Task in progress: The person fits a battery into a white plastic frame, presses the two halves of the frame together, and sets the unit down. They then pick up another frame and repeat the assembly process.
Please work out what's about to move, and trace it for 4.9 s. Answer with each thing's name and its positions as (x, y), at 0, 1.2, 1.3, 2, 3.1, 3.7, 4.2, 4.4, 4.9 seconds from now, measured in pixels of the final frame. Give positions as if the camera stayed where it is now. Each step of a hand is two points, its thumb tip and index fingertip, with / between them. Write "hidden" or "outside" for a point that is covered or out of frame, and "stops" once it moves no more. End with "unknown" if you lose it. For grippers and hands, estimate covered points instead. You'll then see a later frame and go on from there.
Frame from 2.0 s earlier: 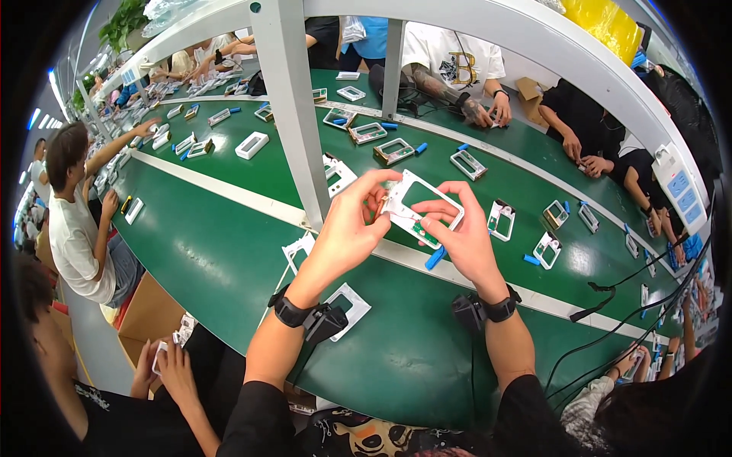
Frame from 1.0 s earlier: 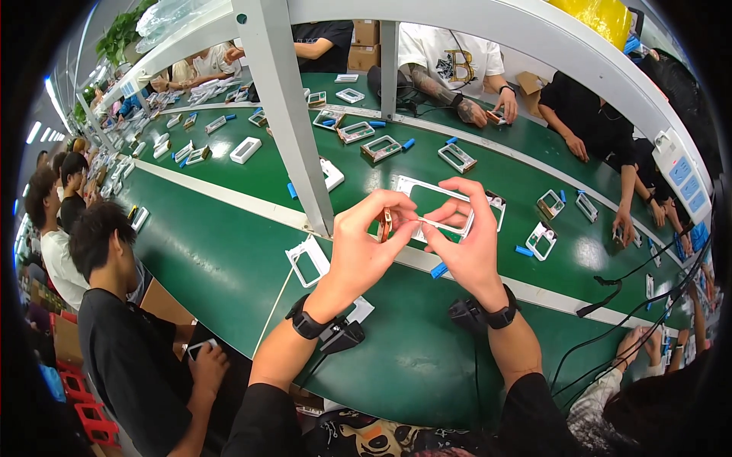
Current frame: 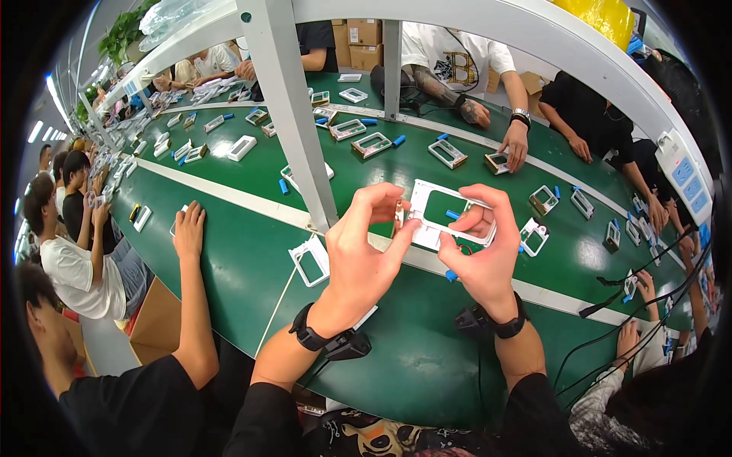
white plastic frame with gold cap and wired blue battery: (448, 217) (486, 236) (487, 239) (498, 237) (531, 265) (554, 295) (597, 251) (592, 242) (580, 218)
white plastic cover half: (363, 316) (363, 316) (363, 316) (363, 316) (363, 316) (363, 316) (363, 316) (401, 307) (457, 244)
left hand: (410, 219)/(400, 193) (446, 234)/(434, 201) (448, 236)/(437, 203) (451, 238)/(466, 188) (497, 255)/(484, 193) (535, 254)/(524, 196) (442, 346)/(441, 303) (438, 348)/(431, 300) (494, 287)/(492, 226)
right hand: (441, 240)/(460, 191) (475, 257)/(503, 204) (476, 256)/(504, 203) (479, 250)/(508, 208) (575, 290)/(504, 204) (577, 354)/(528, 226) (594, 321)/(596, 181) (578, 309)/(594, 176) (552, 261)/(586, 175)

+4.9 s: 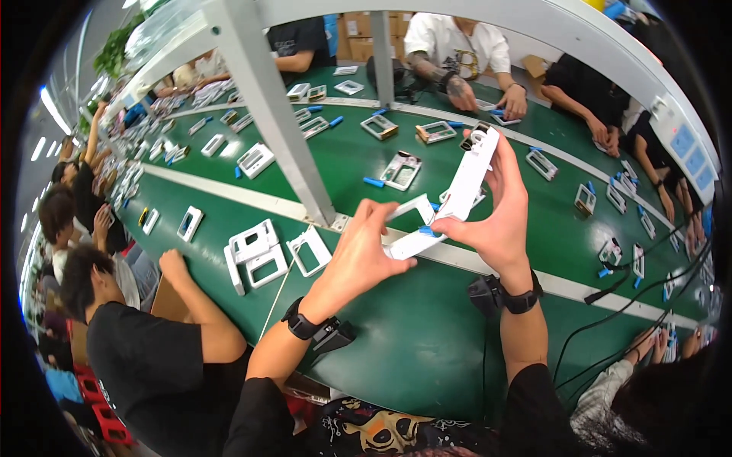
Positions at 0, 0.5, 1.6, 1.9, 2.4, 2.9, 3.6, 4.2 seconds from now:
white plastic frame with gold cap and wired blue battery: (469, 175) (505, 160) (507, 161) (477, 172) (473, 183) (471, 203) (469, 223) (480, 222)
white plastic cover half: (412, 228) (444, 221) (449, 234) (443, 231) (437, 214) (435, 218) (443, 225) (452, 224)
left hand: (405, 263)/(391, 198) (445, 262)/(425, 197) (453, 255)/(445, 228) (454, 252)/(439, 220) (451, 238)/(422, 186) (434, 216)/(417, 185) (458, 233)/(440, 189) (468, 236)/(447, 192)
right hand: (426, 225)/(483, 127) (468, 191)/(521, 122) (485, 176)/(523, 131) (454, 203)/(491, 134) (452, 223)/(480, 142) (456, 252)/(471, 156) (461, 272)/(461, 180) (471, 266)/(473, 180)

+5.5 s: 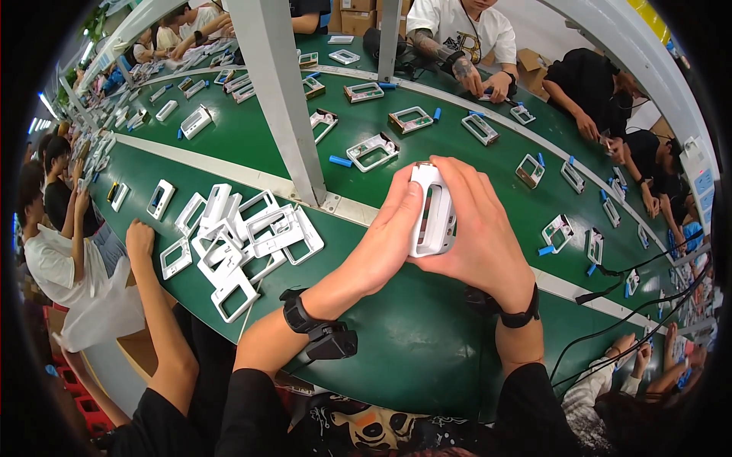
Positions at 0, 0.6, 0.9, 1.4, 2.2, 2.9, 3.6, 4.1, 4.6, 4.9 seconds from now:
white plastic frame with gold cap and wired blue battery: (438, 213) (445, 213) (443, 214) (442, 210) (427, 200) (478, 243) (505, 231) (498, 207) (492, 195) (486, 194)
white plastic cover half: (422, 210) (425, 210) (427, 212) (429, 209) (414, 204) (474, 253) (495, 232) (488, 208) (484, 195) (479, 195)
left hand: (417, 180)/(432, 167) (430, 189)/(436, 165) (431, 193)/(437, 168) (443, 202)/(438, 163) (424, 186)/(430, 164) (480, 264)/(484, 221) (467, 271)/(474, 232) (473, 254)/(472, 214) (474, 249)/(468, 210) (471, 249)/(466, 213)
right hand: (420, 245)/(435, 158) (430, 244)/(443, 160) (433, 247)/(441, 164) (434, 241)/(444, 162) (432, 240)/(462, 153) (551, 202)/(504, 230) (585, 183)/(539, 212) (566, 204)/(508, 176) (548, 208)/(482, 181) (517, 191)/(487, 173)

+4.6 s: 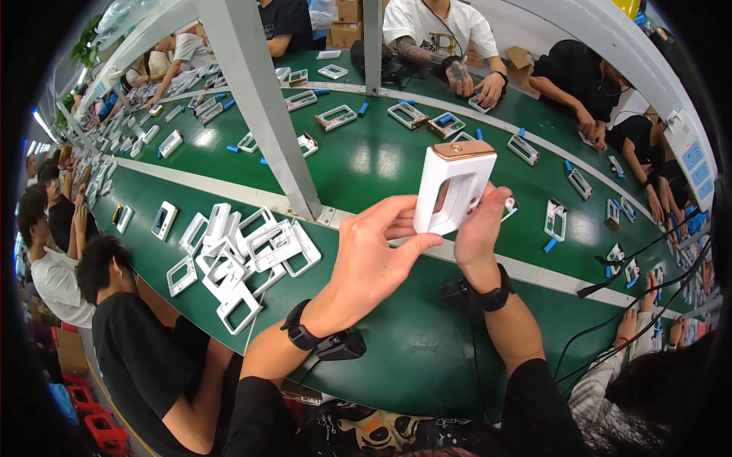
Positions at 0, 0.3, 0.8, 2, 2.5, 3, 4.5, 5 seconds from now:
white plastic frame with gold cap and wired blue battery: (455, 187) (453, 189) (445, 184) (352, 166) stops
white plastic cover half: (447, 189) (446, 191) (439, 187) (352, 166) stops
left hand: (436, 240)/(427, 203) (435, 240)/(426, 206) (424, 213)/(411, 181) (287, 287)/(279, 250) (293, 397)/(288, 391) (314, 412)/(311, 402) (292, 359)/(283, 342) (259, 367)/(252, 335)
right hand: (505, 191)/(442, 175) (482, 181)/(454, 168) (474, 163)/(446, 168) (401, 250)/(391, 212) (405, 357)/(350, 311) (413, 360)/(357, 303) (399, 361)/(348, 302) (381, 371)/(344, 312)

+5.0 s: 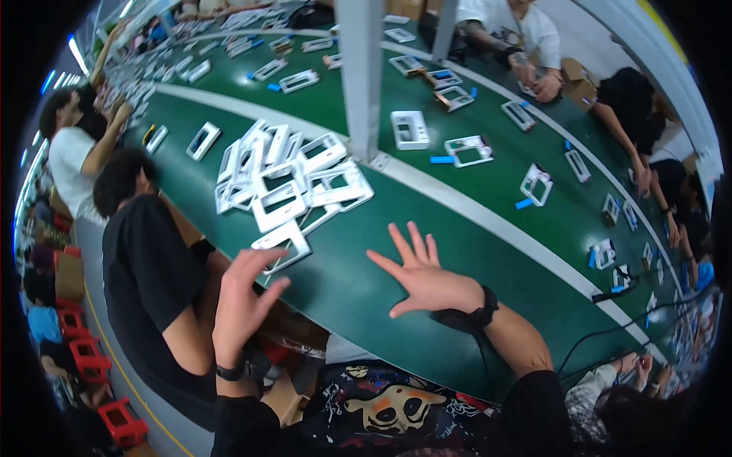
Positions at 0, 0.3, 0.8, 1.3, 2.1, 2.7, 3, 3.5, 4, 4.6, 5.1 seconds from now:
white plastic frame with gold cap and wired blue battery: (535, 184) (535, 184) (535, 184) (534, 186) (514, 189) (590, 239) (608, 254) (614, 251) (603, 223) (593, 231) (596, 228)
white plastic cover half: hidden hidden hidden hidden hidden hidden hidden hidden hidden (290, 160) (448, 197)
left hand: (291, 292)/(290, 259) (369, 241)/(380, 204) (476, 215)/(477, 186) (485, 206)/(479, 185) (516, 142)/(511, 139) (581, 174)/(576, 164) (603, 184)/(604, 182) (583, 186)/(572, 173) (295, 206)/(287, 178) (285, 152)/(292, 140) (454, 172)/(456, 167)
right hand: (396, 313)/(374, 251) (419, 281)/(408, 233) (528, 201)/(536, 187) (529, 209)/(535, 205) (522, 248)/(536, 201) (556, 325)/(593, 173) (587, 320)/(617, 182) (621, 304)/(616, 178) (586, 284)/(604, 160) (569, 285)/(598, 165) (571, 272)/(599, 173)

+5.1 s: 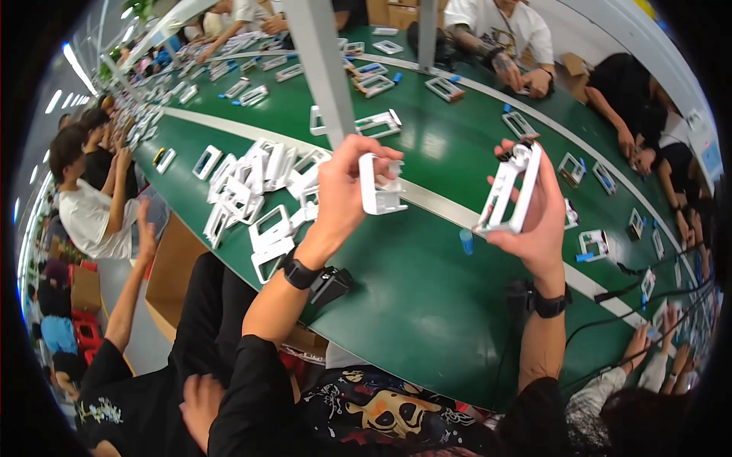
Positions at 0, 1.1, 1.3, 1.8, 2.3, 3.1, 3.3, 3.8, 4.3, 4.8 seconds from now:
white plastic frame with gold cap and wired blue battery: (510, 189) (518, 181) (518, 180) (520, 177) (508, 183) (483, 197) (473, 201) (455, 212) (458, 209) (451, 213)
white plastic cover half: (381, 184) (414, 232) (427, 223) (450, 225) (453, 226) (451, 215) (448, 214) (444, 220) (444, 215) (441, 214)
left hand: (384, 163)/(384, 159) (408, 264)/(410, 193) (416, 252)/(420, 192) (444, 256)/(442, 199) (452, 262)/(443, 210) (450, 249)/(441, 196) (446, 248)/(439, 193) (447, 246)/(442, 194) (442, 245)/(436, 191) (437, 241)/(433, 187)
right hand: (486, 231)/(521, 138) (491, 213)/(528, 139) (491, 213)/(530, 139) (486, 209)/(537, 135) (483, 217)/(523, 139) (461, 238)/(488, 153) (454, 240)/(482, 155) (440, 248)/(459, 168) (444, 244)/(461, 165) (439, 249)/(454, 169)

